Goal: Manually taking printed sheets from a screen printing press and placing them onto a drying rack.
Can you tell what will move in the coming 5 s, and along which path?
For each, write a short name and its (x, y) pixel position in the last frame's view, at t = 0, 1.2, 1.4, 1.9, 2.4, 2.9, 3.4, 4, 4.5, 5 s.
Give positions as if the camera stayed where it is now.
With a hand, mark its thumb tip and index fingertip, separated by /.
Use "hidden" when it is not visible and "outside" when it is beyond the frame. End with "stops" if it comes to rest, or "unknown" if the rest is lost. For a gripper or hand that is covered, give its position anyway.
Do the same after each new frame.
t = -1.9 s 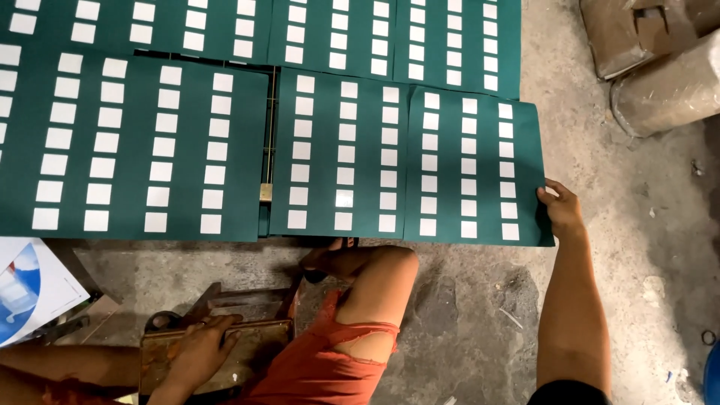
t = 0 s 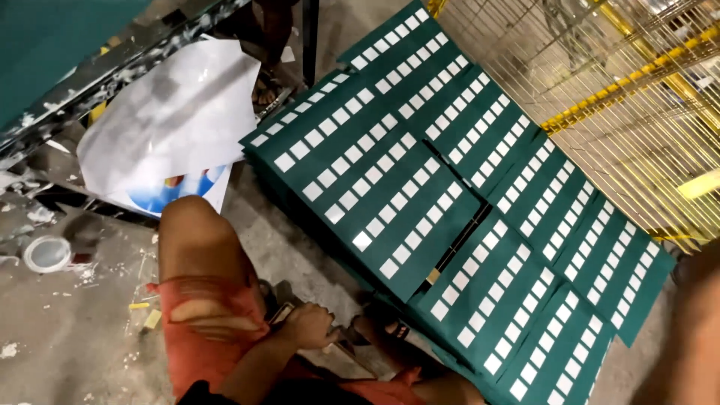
yellow wire rack shelf: (613, 129) (468, 205) stops
left hand: (337, 336)/(317, 331) (318, 302)/(312, 277) (319, 290)/(332, 273) (144, 300)/(294, 249) (314, 308)/(340, 297) (320, 337)/(326, 303) (317, 351)/(333, 315) (318, 321)/(315, 298) (319, 320)/(313, 306) (318, 320)/(313, 305)
right hand: (684, 262)/(676, 252) (359, 328)/(369, 316) (362, 328)/(362, 325) (358, 323)/(357, 324) (352, 321)/(352, 323) (329, 328)/(339, 316) (320, 322)/(338, 301) (345, 320)/(336, 324) stops

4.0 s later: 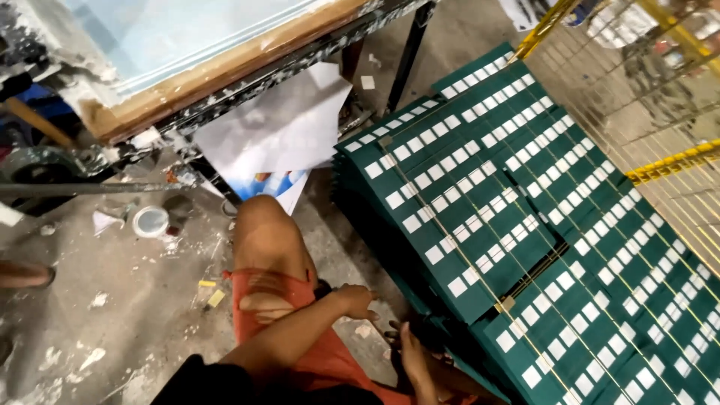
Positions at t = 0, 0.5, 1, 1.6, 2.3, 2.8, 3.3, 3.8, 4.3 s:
left hand: (380, 316)/(378, 295) (379, 316)/(373, 302) (380, 315)/(374, 300) (380, 315)/(373, 302) (381, 315)/(368, 307) (383, 316)/(367, 310) (381, 315)/(363, 311) (381, 315)/(365, 308) (381, 314)/(367, 305)

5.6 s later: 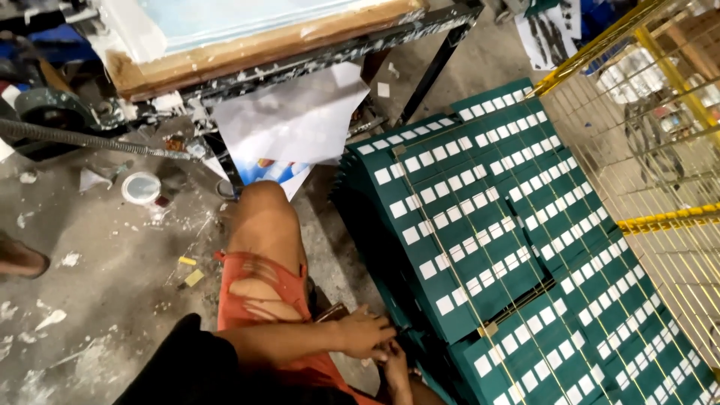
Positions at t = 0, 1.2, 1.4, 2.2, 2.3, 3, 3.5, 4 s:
left hand: (372, 363)/(383, 338) (375, 352)/(387, 325) (371, 350)/(385, 317) (344, 359)/(365, 325) (343, 359)/(364, 324) (343, 362)/(364, 325) (344, 364)/(365, 326) (428, 308)/(446, 290)

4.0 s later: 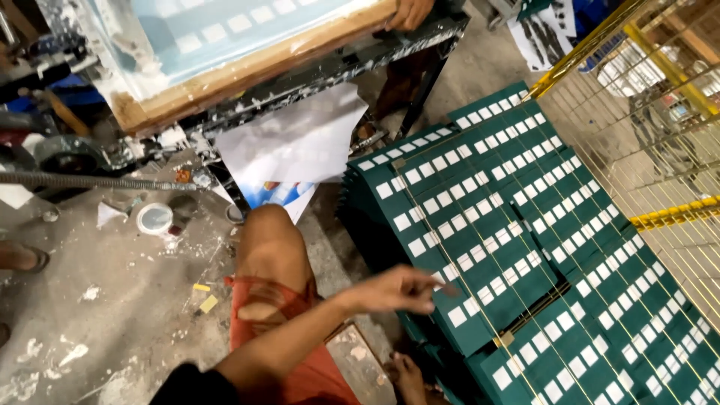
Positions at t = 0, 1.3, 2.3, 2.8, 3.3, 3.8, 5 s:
green sheet with white squares: hidden hidden (276, 51) (265, 46) (276, 26) (476, 273) (500, 294)
left hand: (433, 312)/(451, 294) (378, 345)/(384, 322) (384, 345)/(387, 323) (394, 336)/(392, 319) (394, 328)/(392, 312) (370, 248)/(376, 240) (378, 270)/(394, 257)
right hand: (397, 348)/(392, 352) (392, 335)/(390, 336) (377, 63)/(384, 60) (349, 39)/(368, 24) (398, 12)/outside (614, 340)/(619, 330) (511, 386)/(508, 372)

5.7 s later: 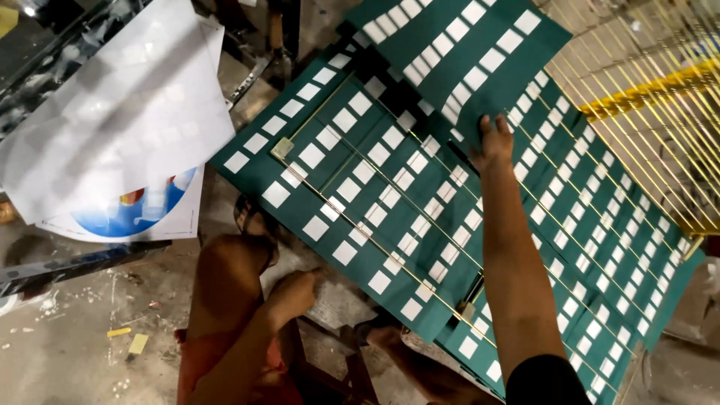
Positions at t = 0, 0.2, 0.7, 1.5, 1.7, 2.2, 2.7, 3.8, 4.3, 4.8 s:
green sheet with white squares: (461, 39) (437, 43) (440, 40) (427, 8) stops
left hand: (313, 289)/(330, 277) (309, 297)/(327, 285) (305, 302)/(326, 285) (311, 295)/(329, 284) (309, 293)/(323, 282) (333, 353)/(335, 329) (333, 364)/(336, 319) (357, 349)/(360, 320) (360, 361)/(369, 322) (354, 339)/(353, 313)
right hand: (486, 116)/(491, 109) (485, 93)/(481, 95) (486, 89)/(490, 91) (455, 144)/(468, 140) (362, 337)/(363, 324) (348, 318)/(349, 313) (346, 330)/(347, 325) unknown

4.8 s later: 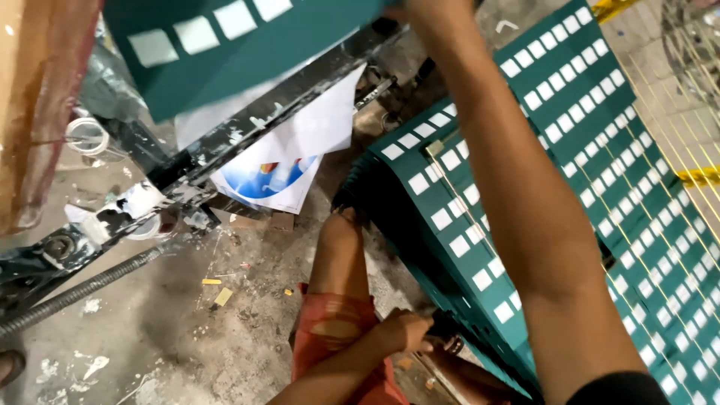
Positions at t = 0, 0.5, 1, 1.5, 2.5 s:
green sheet with white squares: (231, 34) (543, 324) outside (541, 300) (596, 188)
left hand: (428, 353)/(425, 329) (375, 272)/(389, 276) (466, 361)/(476, 344) (439, 297)/(447, 275) (395, 315)/(406, 306)
right hand: outside (719, 392)/(707, 371) outside outside/(570, 393) (622, 252)/(622, 246)

